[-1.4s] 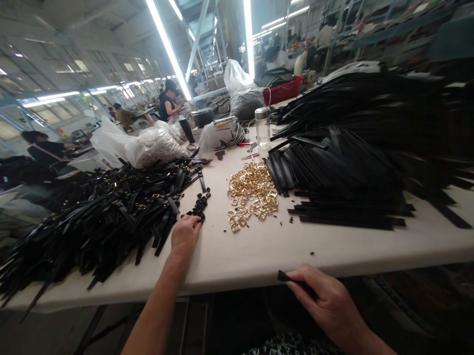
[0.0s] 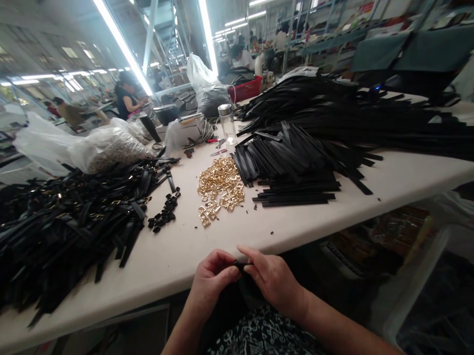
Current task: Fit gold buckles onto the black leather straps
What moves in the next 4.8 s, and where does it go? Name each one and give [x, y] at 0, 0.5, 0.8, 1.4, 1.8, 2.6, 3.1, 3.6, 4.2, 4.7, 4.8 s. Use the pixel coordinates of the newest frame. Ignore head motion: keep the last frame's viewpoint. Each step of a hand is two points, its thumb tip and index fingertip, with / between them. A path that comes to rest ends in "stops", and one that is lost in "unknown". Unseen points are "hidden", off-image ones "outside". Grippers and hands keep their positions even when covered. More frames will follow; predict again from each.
black leather strap: [241, 262] [239, 266] [236, 267] [245, 263] [249, 255] [257, 244] [255, 242] [248, 250] stops
gold buckle: hidden hidden hidden [202, 212] [203, 214] [238, 246] [241, 244] [240, 245] [241, 249] [244, 253] [244, 253]
left hand: [238, 268]/[233, 264] [235, 266]/[234, 270] [229, 262]/[227, 268] [206, 221]/[209, 222] [207, 219]/[207, 214] [236, 241]/[231, 224] [237, 243]/[236, 237] [237, 242]/[235, 237] [240, 242]/[239, 235] [242, 246]/[241, 243] [242, 246]/[240, 244]
right hand: [247, 264]/[238, 249] [238, 269]/[234, 265] [241, 269]/[245, 278] [246, 264]/[249, 275] [251, 256]/[252, 267] [241, 253]/[240, 247] [248, 242]/[246, 255] [247, 257]/[244, 263] stops

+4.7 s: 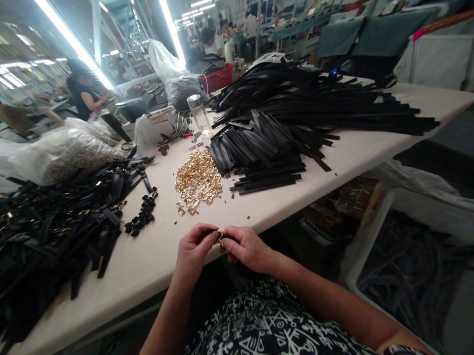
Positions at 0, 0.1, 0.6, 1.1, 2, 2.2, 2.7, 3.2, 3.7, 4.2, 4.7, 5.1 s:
black leather strap: [225, 238] [225, 238] [229, 243] [228, 246] [231, 242] [231, 241] [223, 239] [219, 239] [222, 243] [220, 243] [221, 243] [218, 249]
gold buckle: [221, 240] [221, 240] [225, 245] [225, 247] [224, 243] [226, 238] [220, 240] [216, 239] [220, 241] [223, 245] [226, 242] [217, 249]
left hand: [218, 234]/[217, 231] [218, 234]/[217, 232] [227, 242]/[222, 241] [228, 244]/[223, 244] [222, 240]/[223, 239] [224, 239]/[223, 239] [218, 239]/[215, 238] [218, 240]/[213, 240] [220, 243]/[215, 243] [218, 242]/[217, 242] [218, 246]/[219, 239] [216, 248]/[219, 241]
right hand: [221, 242]/[221, 249] [221, 243]/[221, 249] [224, 250]/[228, 253] [222, 252]/[231, 255] [225, 245]/[233, 252] [224, 247]/[229, 251] [228, 239]/[226, 243] [218, 246]/[219, 243] [233, 247]/[227, 251] [224, 246]/[225, 253] [226, 241]/[234, 249] [221, 247]/[228, 253]

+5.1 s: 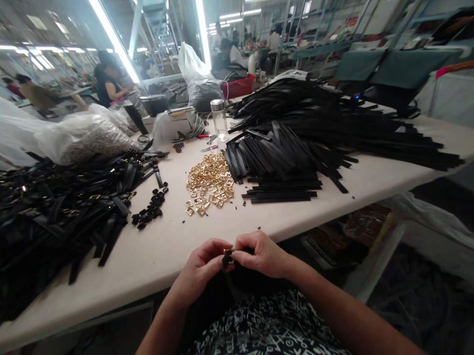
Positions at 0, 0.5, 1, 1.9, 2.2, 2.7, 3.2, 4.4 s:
black leather strap: [229, 256] [222, 246] [232, 214] [208, 220] [207, 216] [209, 210] [206, 220] [211, 224]
small black keeper loop: hidden hidden [231, 215] [213, 227] [211, 223] [213, 218] [213, 227] hidden
gold buckle: [228, 256] [224, 241] [232, 234] hidden hidden hidden hidden hidden
small black keeper loop: hidden hidden hidden [137, 223] [162, 223] [207, 229] [212, 234] [220, 239]
left hand: [228, 256]/[230, 249] [226, 245]/[223, 247] [230, 236]/[229, 236] [142, 226]/[142, 224] [164, 224]/[164, 226] [207, 232]/[205, 233] [213, 240]/[209, 232] [216, 240]/[217, 236]
right hand: [233, 255]/[238, 263] [226, 233]/[232, 234] [228, 237]/[222, 229] [218, 242]/[220, 249] [216, 237]/[220, 245] [217, 232]/[220, 239] [222, 241]/[222, 247] [224, 245]/[232, 251]

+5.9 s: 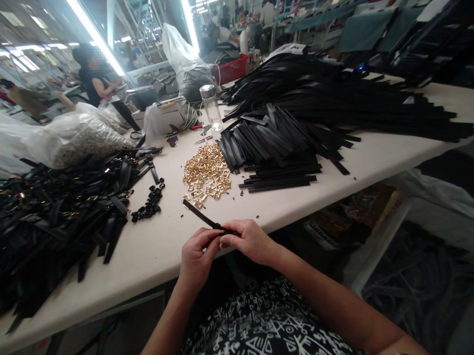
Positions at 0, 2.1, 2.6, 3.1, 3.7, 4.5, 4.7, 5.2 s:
black leather strap: [207, 219] [203, 234] [184, 222] [166, 211] hidden hidden hidden hidden
black leather strap: hidden hidden hidden hidden [262, 187] [258, 183] [247, 200] [234, 242]

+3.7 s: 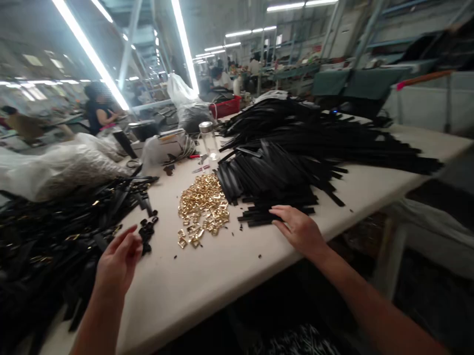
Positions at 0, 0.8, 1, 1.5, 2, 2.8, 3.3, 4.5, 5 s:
black leather strap: [263, 222] [258, 217] [249, 238] [236, 293] [236, 293] [241, 288] [239, 296] [242, 269] [239, 275]
small black keeper loop: hidden hidden hidden hidden hidden hidden hidden [132, 247] [178, 270]
left hand: [137, 233]/[136, 229] [207, 299]/[207, 289] [220, 290]/[215, 274] [218, 291]/[215, 278] [217, 292]/[213, 269] [230, 325]/[233, 345] [220, 294]/[222, 307] [129, 247]/[137, 246] [176, 267]/[179, 262]
right hand: [275, 220]/[270, 212] [275, 214]/[273, 218] [265, 239]/[261, 243] [240, 301]/[234, 289] [234, 299]/[232, 298] [246, 292]/[244, 292] [238, 306]/[233, 295] [236, 270]/[237, 273] [233, 275]/[233, 279]

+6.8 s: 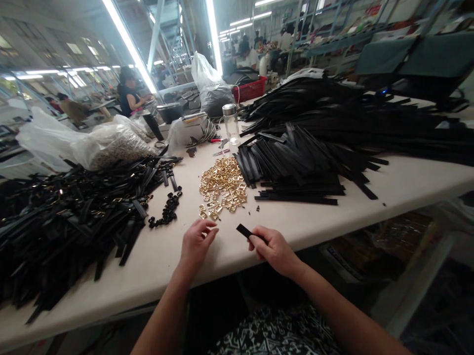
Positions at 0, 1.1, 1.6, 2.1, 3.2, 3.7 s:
black leather strap: [251, 236] [252, 234] [252, 234] [249, 234] [251, 252] [252, 256]
gold buckle: hidden [218, 208] [215, 203] [222, 223] [243, 249] [244, 252]
left hand: [217, 230]/[218, 228] [214, 212]/[220, 209] [215, 206]/[220, 205] [224, 222]/[225, 217] [242, 251]/[242, 235] [246, 255]/[237, 249]
right hand: [250, 238]/[251, 249] [253, 236]/[253, 245] [253, 235]/[253, 245] [249, 235]/[248, 243] [250, 253]/[245, 261] [245, 263]/[246, 268]

